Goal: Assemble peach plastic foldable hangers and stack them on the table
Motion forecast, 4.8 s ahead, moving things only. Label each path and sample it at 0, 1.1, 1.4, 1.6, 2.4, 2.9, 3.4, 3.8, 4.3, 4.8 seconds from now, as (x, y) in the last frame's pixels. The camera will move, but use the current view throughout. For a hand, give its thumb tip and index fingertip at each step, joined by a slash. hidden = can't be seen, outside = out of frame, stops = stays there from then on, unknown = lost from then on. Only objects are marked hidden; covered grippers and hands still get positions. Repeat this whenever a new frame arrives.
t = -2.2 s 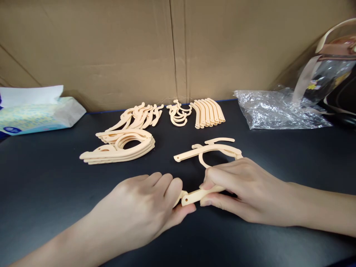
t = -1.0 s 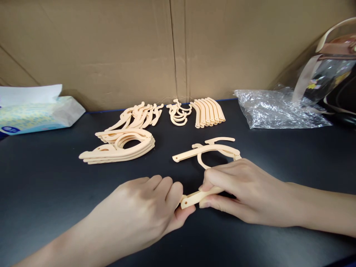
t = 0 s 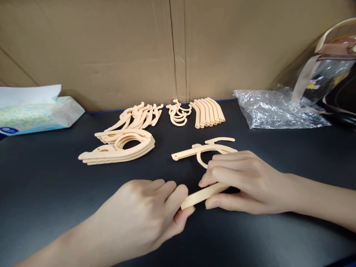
peach foldable hanger body with hook: (221, 150) (232, 183) (233, 181) (239, 179) (232, 174) (228, 174) (224, 173) (224, 185) (207, 191) (191, 194)
peach hanger end piece with clip: hidden (138, 202) (172, 181) (191, 170) (192, 168) (201, 182) (203, 199) (188, 174) (186, 164) (181, 163)
left hand: (189, 203)/(173, 215) (179, 254)/outside unknown
right hand: (205, 200)/(210, 192) (208, 161)/(199, 164) (208, 156)/(202, 161) (212, 147)/(208, 155) (211, 149)/(205, 153) (211, 151)/(202, 152) (211, 152)/(203, 154) (210, 160)/(201, 162) (206, 185)/(196, 169) (209, 214)/(191, 179)

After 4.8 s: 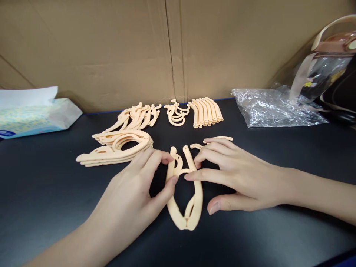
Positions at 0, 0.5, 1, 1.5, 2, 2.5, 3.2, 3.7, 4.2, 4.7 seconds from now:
peach foldable hanger body with hook: (186, 194) (175, 194) (168, 199) (159, 200) (173, 203) (175, 195) (174, 197) (183, 191) (183, 193) (184, 196)
peach hanger end piece with clip: (207, 142) (207, 142) (207, 142) (203, 152) (210, 154) (213, 159) (209, 174) (211, 174) (210, 180) (211, 185)
left hand: (175, 174)/(172, 165) (174, 173)/(175, 167) (170, 170)/(177, 166) (153, 174)/(167, 173) (183, 200)/(183, 205) (181, 194)/(181, 197) (182, 194)/(182, 197) (180, 193)/(178, 201) (180, 194)/(178, 203) (180, 197)/(180, 204)
right hand: (204, 214)/(187, 179) (203, 185)/(192, 173) (208, 197)/(207, 193) (204, 157)/(204, 156) (210, 156)/(212, 159) (207, 164)/(206, 165) (198, 191)/(201, 189) (200, 186)/(218, 188) (200, 189)/(214, 191) (202, 196)/(217, 188)

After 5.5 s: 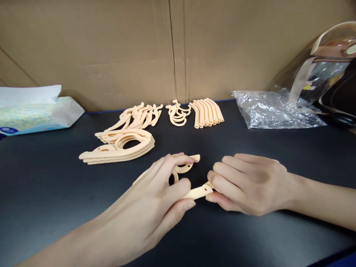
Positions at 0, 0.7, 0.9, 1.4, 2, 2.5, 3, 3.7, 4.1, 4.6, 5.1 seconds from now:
peach foldable hanger body with hook: (190, 194) (182, 197) (174, 198) (170, 190) (183, 178) (175, 188) (176, 188) (174, 185) (174, 185) (175, 184) (182, 184)
peach hanger end piece with clip: (185, 168) (187, 167) (183, 157) (182, 152) (183, 150) (178, 148) (176, 145) (174, 143) (174, 142) (175, 142) (183, 147)
peach hanger end piece with clip: (211, 185) (219, 190) (221, 191) (220, 170) (227, 139) (213, 154) (207, 169) (202, 182) (198, 185) (199, 191) (207, 172)
left hand: (187, 197)/(188, 204) (186, 197)/(180, 210) (191, 197)/(185, 188) (195, 193)/(188, 165) (184, 183)/(195, 174) (190, 189)/(191, 165) (192, 195)/(188, 159) (195, 197)/(186, 153) (194, 195)/(186, 153) (192, 195)/(187, 154) (195, 195)/(186, 146)
right hand: (208, 193)/(215, 183) (210, 194)/(218, 188) (211, 193)/(222, 191) (219, 164)/(222, 169) (233, 144)/(223, 148) (228, 157)/(210, 164) (213, 196)/(213, 187) (214, 196)/(205, 199) (213, 196)/(208, 199) (214, 193)/(208, 198) (210, 181)/(204, 172)

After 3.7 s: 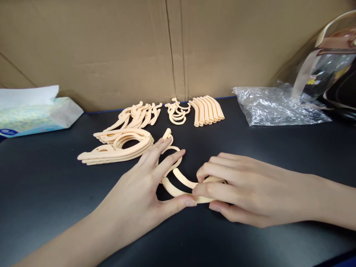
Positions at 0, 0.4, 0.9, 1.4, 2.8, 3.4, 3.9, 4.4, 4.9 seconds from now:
peach foldable hanger body with hook: (170, 187) (170, 187) (170, 186) (178, 186) (192, 176) (196, 173) (197, 173) (195, 174) (192, 183)
peach hanger end piece with clip: (169, 142) (169, 142) (170, 141) (179, 146) (183, 155) (178, 160) (177, 164) (173, 176) (171, 193)
peach hanger end piece with clip: (199, 184) (195, 187) (196, 194) (205, 173) (198, 153) (192, 150) (188, 151) (185, 158) (174, 169)
left hand: (192, 200)/(183, 152) (191, 198)/(183, 152) (189, 197)/(184, 153) (192, 198)/(182, 145) (172, 173)/(191, 159) (183, 184)/(182, 160) (183, 185)/(182, 169) (186, 190)/(183, 164) (189, 203)/(185, 156)
right hand: (212, 200)/(203, 202) (211, 199)/(206, 202) (212, 196)/(205, 201) (208, 182)/(201, 173) (215, 156)/(204, 157) (203, 181)/(200, 163) (202, 193)/(199, 162) (209, 197)/(196, 166) (210, 202)/(197, 162)

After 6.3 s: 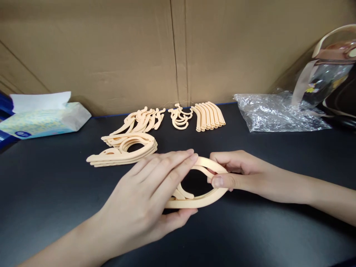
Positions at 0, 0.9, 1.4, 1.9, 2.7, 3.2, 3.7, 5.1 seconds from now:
peach foldable hanger body with hook: (192, 182) (122, 138) (128, 143) (128, 144) (126, 145) (122, 146) stops
peach hanger end piece with clip: (181, 194) (105, 147) (109, 148) (110, 151) (108, 151) (105, 152) stops
peach hanger end piece with clip: hidden (108, 136) (114, 138) (115, 139) (114, 139) (110, 139) stops
left hand: (188, 195)/(194, 159) (123, 147)/(128, 119) (123, 149)/(131, 122) (122, 151)/(130, 123) (121, 156)/(128, 122) (107, 156)/(114, 121) (106, 155)/(108, 122) (123, 141)/(130, 119)
right hand: (207, 187)/(220, 185) (206, 152)/(202, 167) (205, 156)/(203, 169) (205, 157)/(203, 170) (205, 159)/(204, 171) stops

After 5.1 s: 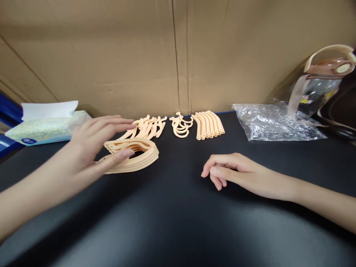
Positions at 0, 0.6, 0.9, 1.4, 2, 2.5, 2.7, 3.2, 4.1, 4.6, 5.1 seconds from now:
pair of curved peach hanger arms: (217, 122) (217, 122) (217, 122) (217, 122) (217, 122) (218, 122) (219, 122) (219, 118) (186, 191) (184, 192) (184, 193)
left hand: (130, 149)/(136, 129) (165, 199)/(182, 181) (163, 199)/(180, 183) (160, 198)/(177, 183) (162, 196)/(179, 182) (162, 196)/(180, 182) (162, 196)/(180, 182) (162, 196)/(180, 182) (167, 197)/(175, 183) (164, 202)/(175, 190) (164, 206)/(173, 195)
right hand: (206, 169)/(205, 182) (204, 169)/(204, 181) (201, 171)/(202, 182) (212, 131)/(213, 128) (208, 117)/(214, 113) (212, 118)/(215, 115) (214, 117)/(214, 114) (215, 114)/(216, 110) (200, 195)/(184, 187) (194, 196)/(189, 188) (192, 199)/(188, 189)

